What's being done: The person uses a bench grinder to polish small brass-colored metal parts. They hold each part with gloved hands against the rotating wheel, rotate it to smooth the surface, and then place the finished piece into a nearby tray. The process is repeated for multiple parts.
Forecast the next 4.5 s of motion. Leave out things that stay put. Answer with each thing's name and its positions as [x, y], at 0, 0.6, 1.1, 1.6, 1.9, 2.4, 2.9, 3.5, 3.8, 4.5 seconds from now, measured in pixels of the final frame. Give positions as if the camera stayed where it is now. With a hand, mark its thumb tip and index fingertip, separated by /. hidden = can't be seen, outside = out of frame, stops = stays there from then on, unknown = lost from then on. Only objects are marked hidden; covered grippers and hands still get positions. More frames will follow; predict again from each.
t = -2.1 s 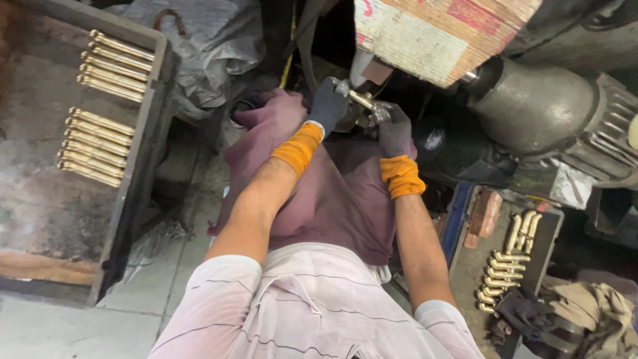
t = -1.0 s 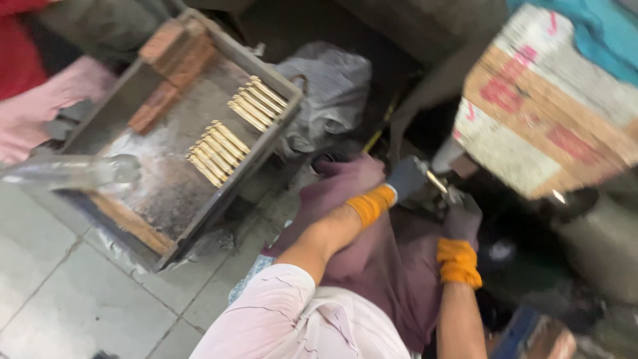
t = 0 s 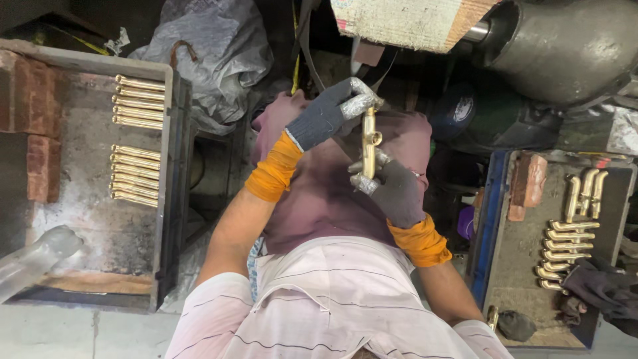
brass faucet spout pipe: [370, 142] [386, 122] [367, 86] [365, 85] [366, 84] [358, 85] [356, 87] [359, 90] [358, 90] [354, 84]
left hand: [370, 99]/[375, 102] [361, 98]/[363, 99] [348, 75]/[344, 79] [347, 72]/[345, 76] [346, 77]/[345, 76] [338, 70]/[341, 71] [340, 69]/[335, 75] [350, 69]/[349, 59] [350, 69]/[354, 55] [343, 62]/[344, 58]
right hand: [355, 180]/[355, 168] [393, 138]/[394, 121] [388, 92]/[384, 83] [384, 86]/[379, 87] [383, 91]/[382, 79] [381, 81]/[378, 95] [377, 82]/[371, 95] [351, 109]/[352, 100] [349, 110]/[350, 105] [355, 103]/[348, 107]

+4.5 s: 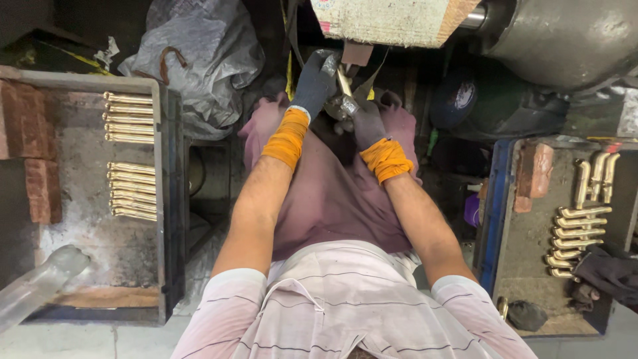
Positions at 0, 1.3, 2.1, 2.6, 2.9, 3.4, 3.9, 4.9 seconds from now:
brass faucet spout pipe: [344, 82] [360, 116] [338, 81] [341, 78] [341, 77] [341, 81] [334, 87] [332, 86]
left hand: [332, 60]/[333, 56] [336, 117]/[333, 104] [328, 89]/[336, 96] [325, 89]/[332, 91] [324, 86]/[330, 86] [314, 62]/[316, 69] [314, 72]/[313, 80] [312, 67]/[311, 75]
right hand: [345, 102]/[339, 105] [390, 115]/[383, 102] [357, 50]/[352, 46] [360, 51]/[356, 48] [363, 59]/[360, 54] [353, 93]/[353, 76] [355, 89]/[348, 87] [350, 89]/[347, 82]

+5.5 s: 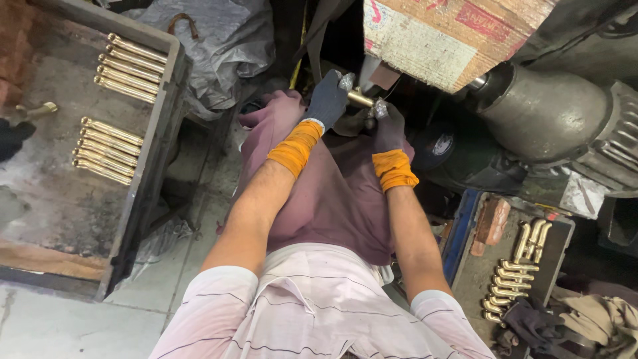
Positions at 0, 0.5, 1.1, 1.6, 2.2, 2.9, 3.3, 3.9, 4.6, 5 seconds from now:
brass faucet spout pipe: [361, 99] [364, 100] [377, 133] [379, 139] [415, 145] [359, 119] [363, 105] [361, 102] [351, 107] [361, 113]
reddish-brown polishing compound bar: [495, 220] [495, 220] [495, 220] [495, 220] [495, 220] [500, 211] [502, 207] [382, 146] [398, 134] [504, 190]
left hand: [350, 77]/[343, 85] [350, 80]/[345, 88] [352, 108]/[355, 112] [363, 111]/[365, 108] [385, 155]/[392, 118] [347, 116]/[349, 105] [348, 98]/[351, 92] [351, 91]/[347, 91] [334, 102]/[339, 95] [349, 105]/[349, 97]
right hand: [380, 103]/[373, 103] [380, 99]/[376, 109] [397, 146]/[399, 130] [398, 159]/[396, 141] [405, 165]/[385, 151] [486, 183]/[497, 182] [487, 206]/[511, 204] [393, 138]/[386, 129] [393, 126]/[396, 113] [483, 184]/[499, 180]

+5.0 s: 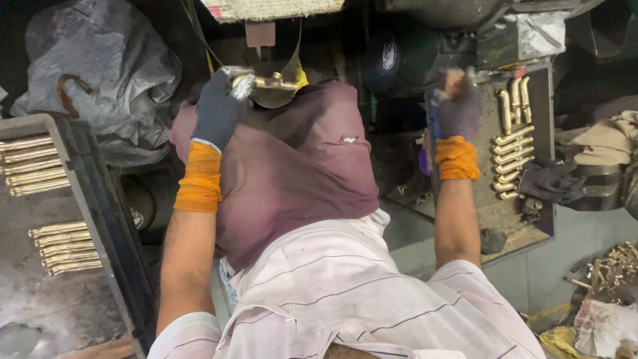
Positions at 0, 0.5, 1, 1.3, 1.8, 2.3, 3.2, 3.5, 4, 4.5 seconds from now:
brass faucet spout pipe: [269, 83] [277, 77] [269, 63] [268, 66] [268, 64] [265, 69] [265, 66] [262, 65] [261, 60] [262, 58]
reddish-brown polishing compound bar: [454, 88] [460, 117] stops
left hand: [251, 82]/[248, 73] [251, 75]/[252, 65] [246, 61]/[244, 54] [242, 54]/[247, 63] [249, 70]/[244, 58] [237, 59]/[241, 67] [244, 34]/[236, 19] [241, 26]/[234, 13] [237, 30]/[232, 27] [235, 28]/[229, 36]
right hand: [438, 88]/[453, 75] [381, 72]/[387, 54] [294, 65]/[285, 57] [294, 65]/[288, 65] [291, 67]/[282, 53] [289, 68]/[282, 65] [273, 91]/[271, 85] [270, 89]/[272, 86] [285, 86]/[289, 79] [285, 68]/[278, 74]

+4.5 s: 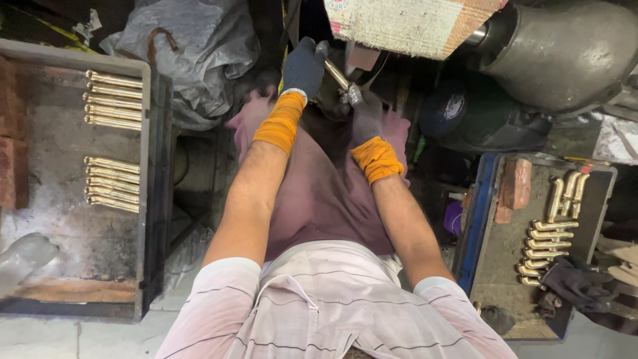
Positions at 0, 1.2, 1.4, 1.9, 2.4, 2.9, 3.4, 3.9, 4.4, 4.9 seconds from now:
brass faucet spout pipe: [336, 75] [346, 93] [342, 92] [343, 93] [339, 83] [334, 74] stops
left hand: [323, 43]/[314, 48] [346, 116]/[340, 117] [345, 105]/[346, 118] [344, 113]/[338, 115] [314, 93]/[313, 79] [308, 52]/[314, 58] [318, 65]/[313, 73] [321, 67]/[319, 76] [326, 69]/[319, 70] [323, 71]/[317, 69]
right hand: [354, 89]/[346, 92] [367, 72]/[362, 60] [359, 72]/[355, 72] [362, 74]/[358, 73] [363, 83]/[362, 71] [354, 86]/[359, 74] [358, 84]/[355, 77] [351, 87]/[347, 82] [353, 89]/[346, 86] [350, 86]/[342, 85]

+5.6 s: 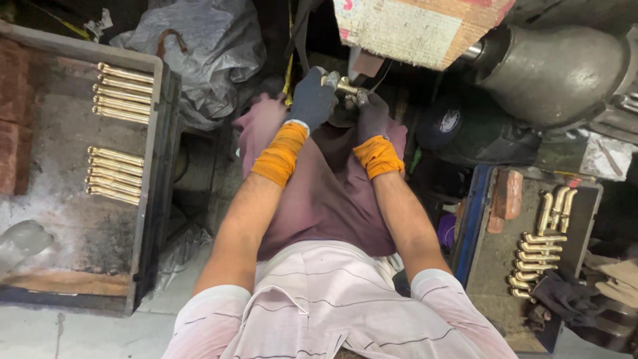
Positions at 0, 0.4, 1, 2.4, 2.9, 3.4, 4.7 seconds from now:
brass faucet spout pipe: [344, 87] [338, 86] [352, 130] [355, 79] [383, 89] [393, 88] [398, 81]
left hand: [335, 76]/[331, 78] [327, 70]/[326, 77] [338, 98]/[344, 102] [340, 72]/[342, 73] [367, 93]/[368, 85] [378, 72]/[384, 91] [388, 78]/[385, 80]
right hand: [359, 94]/[351, 93] [356, 94]/[349, 94] [365, 163]/[375, 149] [388, 114]/[385, 117] [403, 89]/[396, 99] [412, 85]/[406, 96] [417, 74]/[409, 94]

